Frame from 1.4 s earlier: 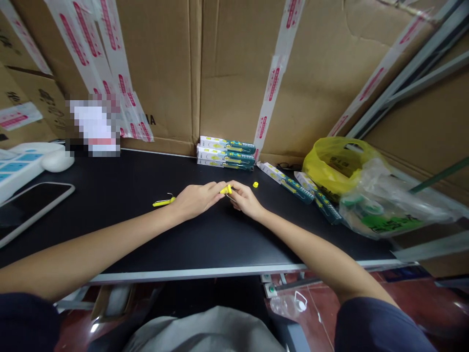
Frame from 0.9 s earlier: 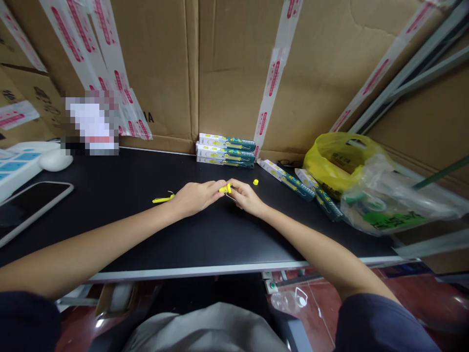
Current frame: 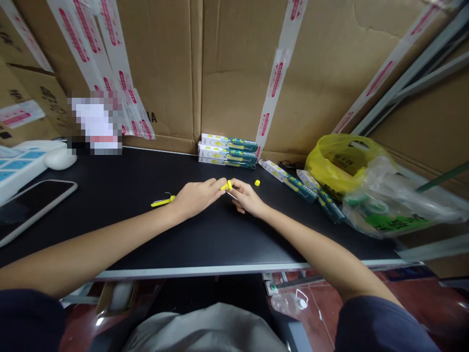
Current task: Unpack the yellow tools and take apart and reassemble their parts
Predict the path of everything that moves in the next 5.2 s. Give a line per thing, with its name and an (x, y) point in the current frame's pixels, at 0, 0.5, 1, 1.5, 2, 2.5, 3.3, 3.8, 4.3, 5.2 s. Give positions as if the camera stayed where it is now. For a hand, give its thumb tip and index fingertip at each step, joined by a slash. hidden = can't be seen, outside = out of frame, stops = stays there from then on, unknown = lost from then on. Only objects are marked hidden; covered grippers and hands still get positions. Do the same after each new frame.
clear plastic scale tube: hidden (215, 189) (220, 200) (213, 197) (214, 197) (214, 196) (212, 193) (212, 192) (209, 192) (203, 192)
metal wire handle loop: (232, 195) (237, 184) (223, 184) (211, 176) stops
large yellow end cap: (226, 186) (224, 186) (232, 200) (227, 198) (228, 195) (229, 195) (238, 192) (239, 190) (236, 190) (231, 192)
small metal hook: (168, 194) (165, 195) (162, 193) (161, 189) (161, 189) (161, 188) (158, 189) stops
left hand: (222, 193)/(223, 183) (220, 192)/(219, 184) (221, 203)/(224, 200) (217, 200)/(216, 194) (218, 198)/(218, 196) (219, 198)/(218, 196) (213, 195)/(213, 192) (212, 194)/(212, 191) (221, 199)/(228, 194) (231, 227)/(224, 219)
right hand: (226, 189)/(227, 190) (241, 183)/(240, 183) (225, 181)/(226, 181) (222, 174)/(215, 170) (229, 202)/(227, 190) (231, 200)/(229, 190) (237, 194)/(233, 192) (236, 192)/(235, 190) (236, 185)/(235, 185) (231, 185)/(233, 190)

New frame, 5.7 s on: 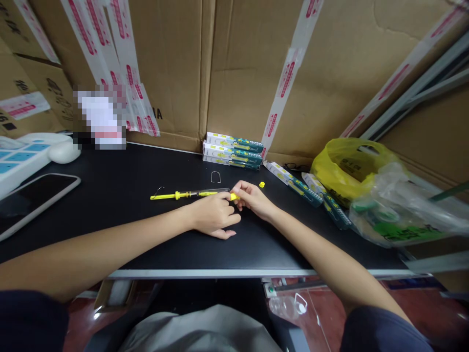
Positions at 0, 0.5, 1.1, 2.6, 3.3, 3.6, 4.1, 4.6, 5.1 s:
large yellow end cap: (234, 197) (235, 196) (239, 195) (235, 195) (234, 196) (235, 195) (243, 187) (256, 179) (255, 177)
left hand: (234, 230)/(229, 220) (234, 229)/(228, 220) (234, 226)/(226, 220) (237, 230)/(229, 218) (234, 201)/(226, 197) (234, 199)/(227, 197) (230, 198)/(227, 197) (231, 201)/(225, 201) (231, 202)/(227, 202)
right hand: (233, 188)/(235, 194) (234, 187)/(239, 193) (236, 188)/(241, 193) (232, 184)/(237, 193) (232, 188)/(235, 194) (233, 187)/(239, 191) (243, 180)/(247, 184) (256, 183)/(254, 176) (255, 183)/(254, 176)

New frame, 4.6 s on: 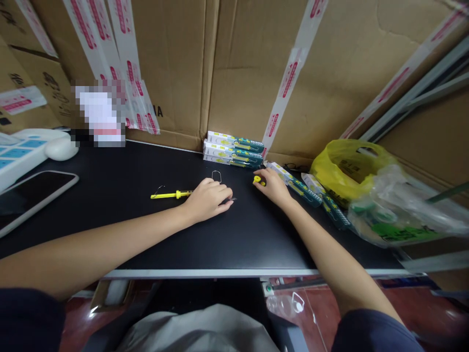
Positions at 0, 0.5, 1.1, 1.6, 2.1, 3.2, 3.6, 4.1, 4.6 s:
yellow indicator rod: (169, 196) (169, 196) (169, 195) (167, 196) (170, 196) (215, 198) (214, 195) (215, 194) (217, 197)
clear plastic scale tube: hidden hidden hidden (223, 191) (223, 193) (235, 196) stops
small metal hook: (161, 188) (161, 188) (160, 188) (161, 188) (161, 188) (186, 188) hidden hidden hidden
left hand: (232, 201)/(226, 200) (232, 202)/(227, 202) (232, 200)/(229, 201) (224, 194)/(225, 187) (219, 195)/(218, 193) (227, 200)/(225, 199) (224, 200)/(224, 194) (225, 198)/(223, 196) (220, 199)/(227, 197)
right hand: (257, 183)/(255, 176) (256, 183)/(254, 176) (234, 203)/(235, 199) (260, 188)/(258, 185) (246, 193)/(244, 189) (247, 201)/(249, 195) (249, 202)/(248, 199) stops

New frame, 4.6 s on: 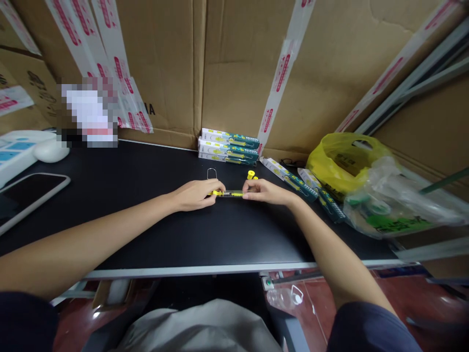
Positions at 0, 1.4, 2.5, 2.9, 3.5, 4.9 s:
clear plastic scale tube: (233, 195) (241, 190) (248, 165) (230, 160) (227, 162) (235, 163)
yellow adjuster stem: (237, 195) (241, 191) (228, 190) stops
left hand: (216, 195)/(223, 194) (216, 192)/(211, 193) (221, 195)/(220, 194) (221, 198)/(218, 197) (222, 202)/(222, 198) (223, 195)/(222, 193)
right hand: (242, 198)/(246, 198) (254, 193)/(257, 190) (259, 171)/(257, 168) (242, 164)/(241, 160) (238, 166)/(239, 162) (229, 194)/(229, 195)

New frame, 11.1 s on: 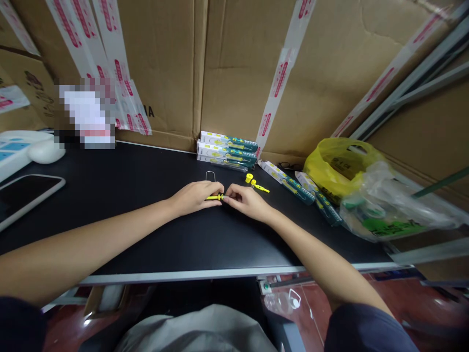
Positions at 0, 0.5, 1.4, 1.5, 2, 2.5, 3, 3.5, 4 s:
yellow indicator rod: (214, 198) (223, 192) (220, 188) (219, 187) (220, 185) (220, 188) (219, 188) (219, 182) (218, 191)
left hand: (221, 202)/(221, 194) (218, 190)/(221, 189) (220, 199)/(222, 196) (219, 195)/(219, 196) (212, 189)/(220, 182) (219, 192)/(220, 189) (210, 189)/(222, 188) (215, 186)/(221, 183) (218, 201)/(220, 190)
right hand: (225, 199)/(228, 201) (231, 189)/(234, 200) (231, 187)/(235, 188) (231, 187)/(235, 190) (227, 191)/(231, 194) (225, 195)/(225, 197) (224, 200)/(229, 200) (223, 202)/(228, 201) (223, 205)/(229, 203)

